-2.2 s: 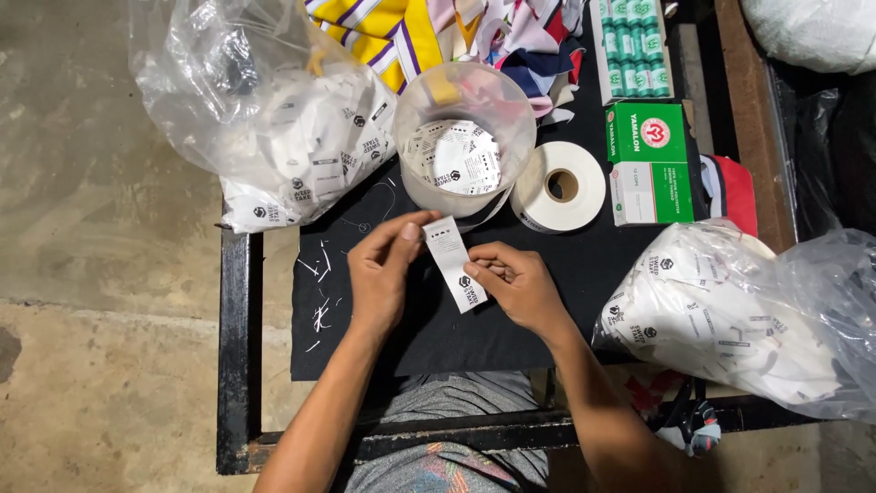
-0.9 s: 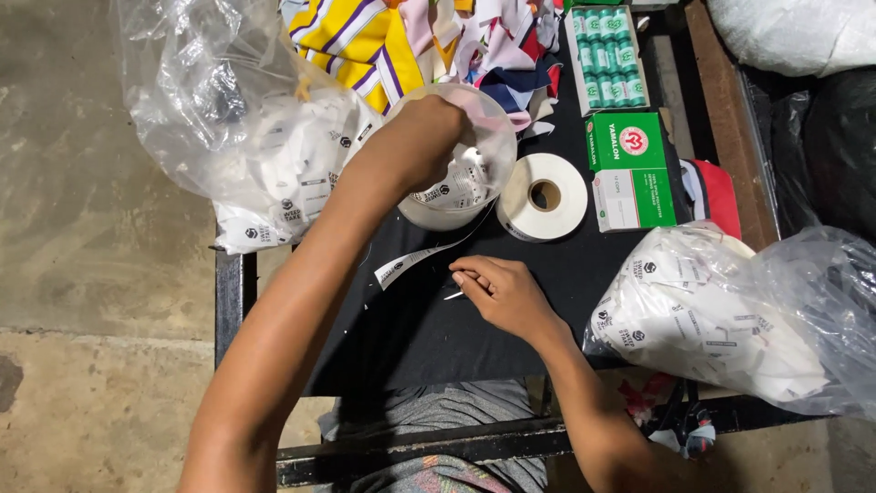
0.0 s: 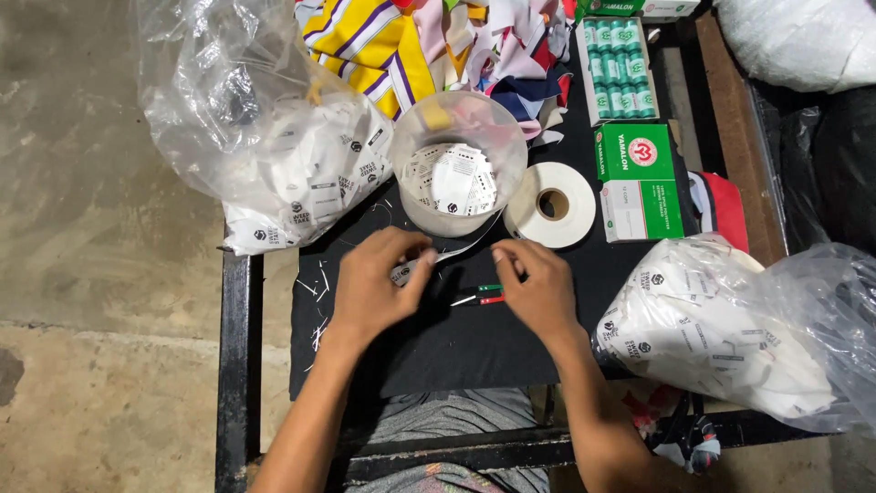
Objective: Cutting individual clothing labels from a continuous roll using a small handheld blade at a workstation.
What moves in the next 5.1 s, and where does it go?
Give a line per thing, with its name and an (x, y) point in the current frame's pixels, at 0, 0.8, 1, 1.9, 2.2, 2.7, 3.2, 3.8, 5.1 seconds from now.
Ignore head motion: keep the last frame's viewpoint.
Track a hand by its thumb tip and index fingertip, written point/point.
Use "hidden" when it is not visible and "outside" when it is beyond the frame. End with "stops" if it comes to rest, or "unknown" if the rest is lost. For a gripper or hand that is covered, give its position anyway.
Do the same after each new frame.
small red and green thread snips: (485, 294) (485, 294) (485, 294) (485, 294) (483, 297) (508, 288) (484, 281) hidden hidden
printed white label strip: (431, 260) (424, 269) (454, 273) (470, 272) (450, 278) stops
left hand: (434, 255)/(433, 246) (411, 293)/(383, 309) (428, 301)/(418, 303) (461, 312)/(463, 296) (454, 295)/(458, 266) (450, 292)/(450, 264) (449, 290)/(458, 273) stops
right hand: (499, 253)/(493, 250) (523, 246)/(519, 243) (468, 286)/(459, 239) (494, 274)/(491, 237) (477, 311)/(473, 289) (498, 294)/(503, 287) (478, 295)/(472, 279) (479, 289)/(465, 286) (474, 285)/(464, 289)

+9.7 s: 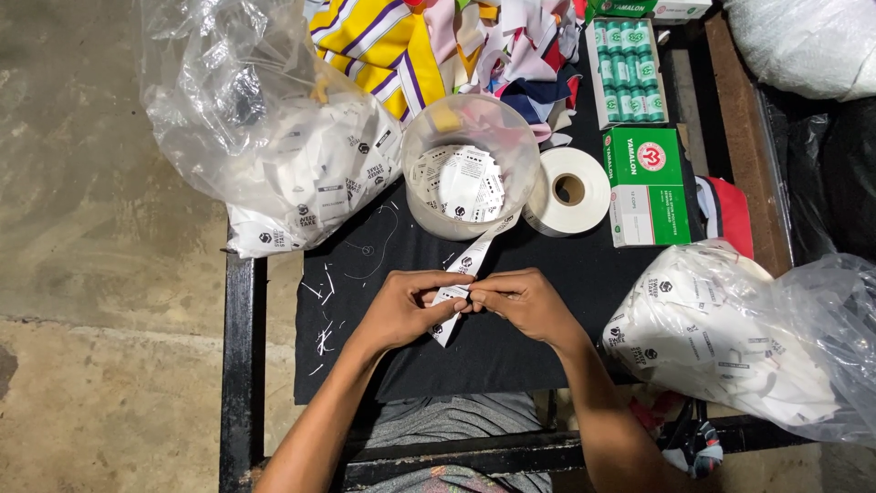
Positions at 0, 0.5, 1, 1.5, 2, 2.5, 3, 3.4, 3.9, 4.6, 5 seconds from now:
right hand: (474, 293)/(460, 294) (474, 294)/(461, 295) (474, 294)/(460, 296) (475, 294)/(462, 297) (474, 295)/(461, 298) (473, 294)/(461, 300) (472, 292)/(459, 297) (475, 291)/(461, 294) (481, 292)/(468, 298) (480, 295)/(474, 308) (478, 295)/(475, 309)

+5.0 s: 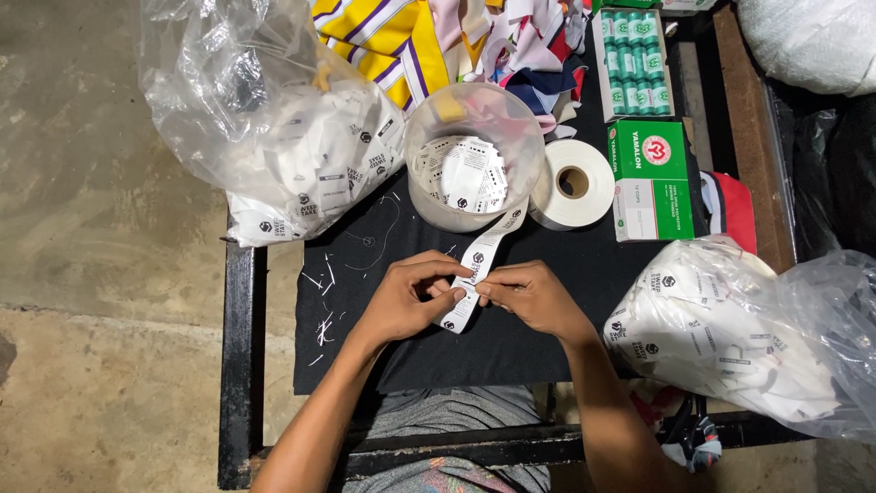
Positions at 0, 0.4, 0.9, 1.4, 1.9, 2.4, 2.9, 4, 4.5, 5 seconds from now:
small red and green thread snips: hidden hidden hidden hidden hidden (513, 290) (507, 286) (502, 290) (507, 262) (522, 266)
printed white label strip: (469, 278) (468, 279) (469, 278) (469, 278) (470, 279) (486, 248) stops
cut white clothing label: hidden hidden hidden hidden hidden (437, 302) (472, 294) (491, 170) (475, 175) (475, 175)
left hand: (461, 292)/(470, 275) (460, 290)/(469, 273) (461, 293)/(471, 274) (462, 293)/(470, 276) (462, 294)/(471, 275) (434, 293)/(444, 258) (469, 287)/(478, 272) (474, 162)/(480, 150) unknown
right hand: (480, 287)/(477, 302) (479, 289)/(474, 302) (480, 289)/(474, 300) (479, 288)/(474, 299) (479, 289)/(471, 295) (490, 293)/(480, 276) (490, 286)/(478, 282) (483, 284)/(475, 283) (488, 266)/(485, 250) (496, 262)/(493, 243)

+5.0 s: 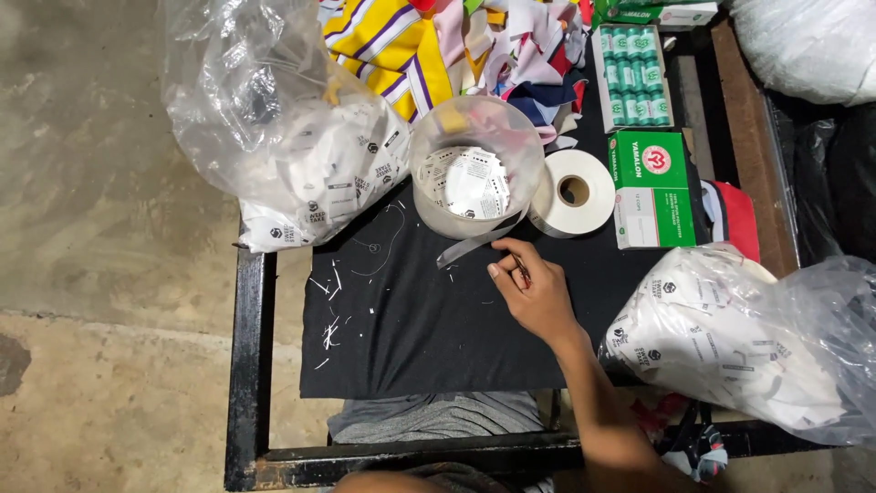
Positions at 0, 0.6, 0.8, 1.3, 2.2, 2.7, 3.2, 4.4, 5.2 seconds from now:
small red and green thread snips: (521, 271) (559, 245) (574, 245) (593, 248) (510, 284) (535, 262) (537, 264) (516, 279) (522, 284)
printed white label strip: (472, 245) (480, 239) (476, 251) (492, 268) (491, 276) (488, 284) (486, 280) (462, 277) (471, 270)
left hand: outside (453, 264)/(442, 255) (457, 282)/(450, 287) (468, 331)/(448, 335) (452, 314)/(423, 321) (477, 352)/(485, 350) (450, 304)/(444, 307) (458, 283)/(462, 263) (457, 282)/(463, 262)
right hand: (495, 268)/(492, 249) (535, 241)/(530, 232) (548, 236)/(541, 233) (566, 234)/(564, 235) (476, 291)/(494, 326) (492, 273)/(511, 287) (493, 269)/(511, 284) (477, 289)/(493, 298) (485, 292)/(481, 277)

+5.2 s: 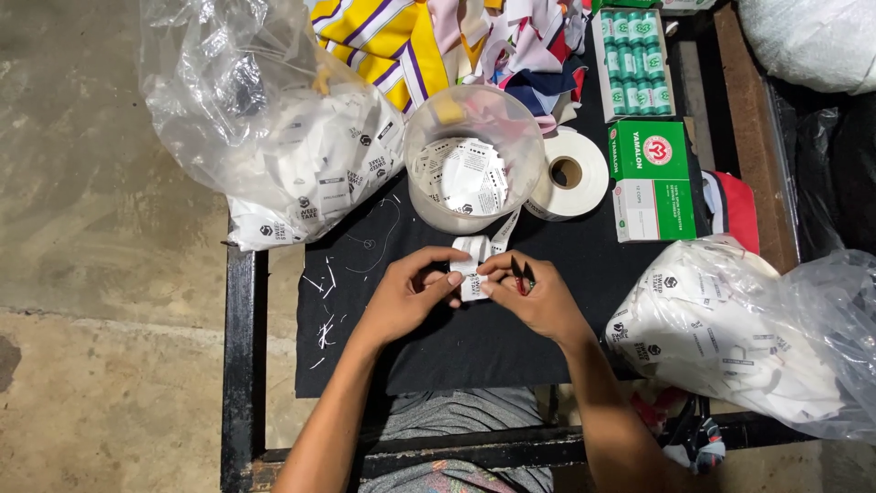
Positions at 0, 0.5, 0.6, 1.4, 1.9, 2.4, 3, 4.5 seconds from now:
small red and green thread snips: (523, 279) (528, 275) (529, 273) (529, 275) (525, 298) (526, 290) (526, 282) (504, 276)
printed white label strip: (472, 267) (470, 258) (471, 258) (474, 260) (478, 293) (468, 280) (469, 266) (463, 267)
left hand: (456, 278)/(463, 257) (442, 263)/(456, 238) (438, 259)/(456, 242) (457, 283)/(472, 267) (472, 298)/(484, 265) (477, 309)/(475, 301) (470, 274)/(477, 277) (472, 270)/(476, 269)
right hand: (486, 288)/(481, 272) (486, 283)/(479, 264) (487, 281)/(480, 263) (491, 281)/(485, 272) (496, 305)/(483, 312) (491, 294)/(481, 281) (493, 281)/(491, 271) (482, 274)/(473, 261)

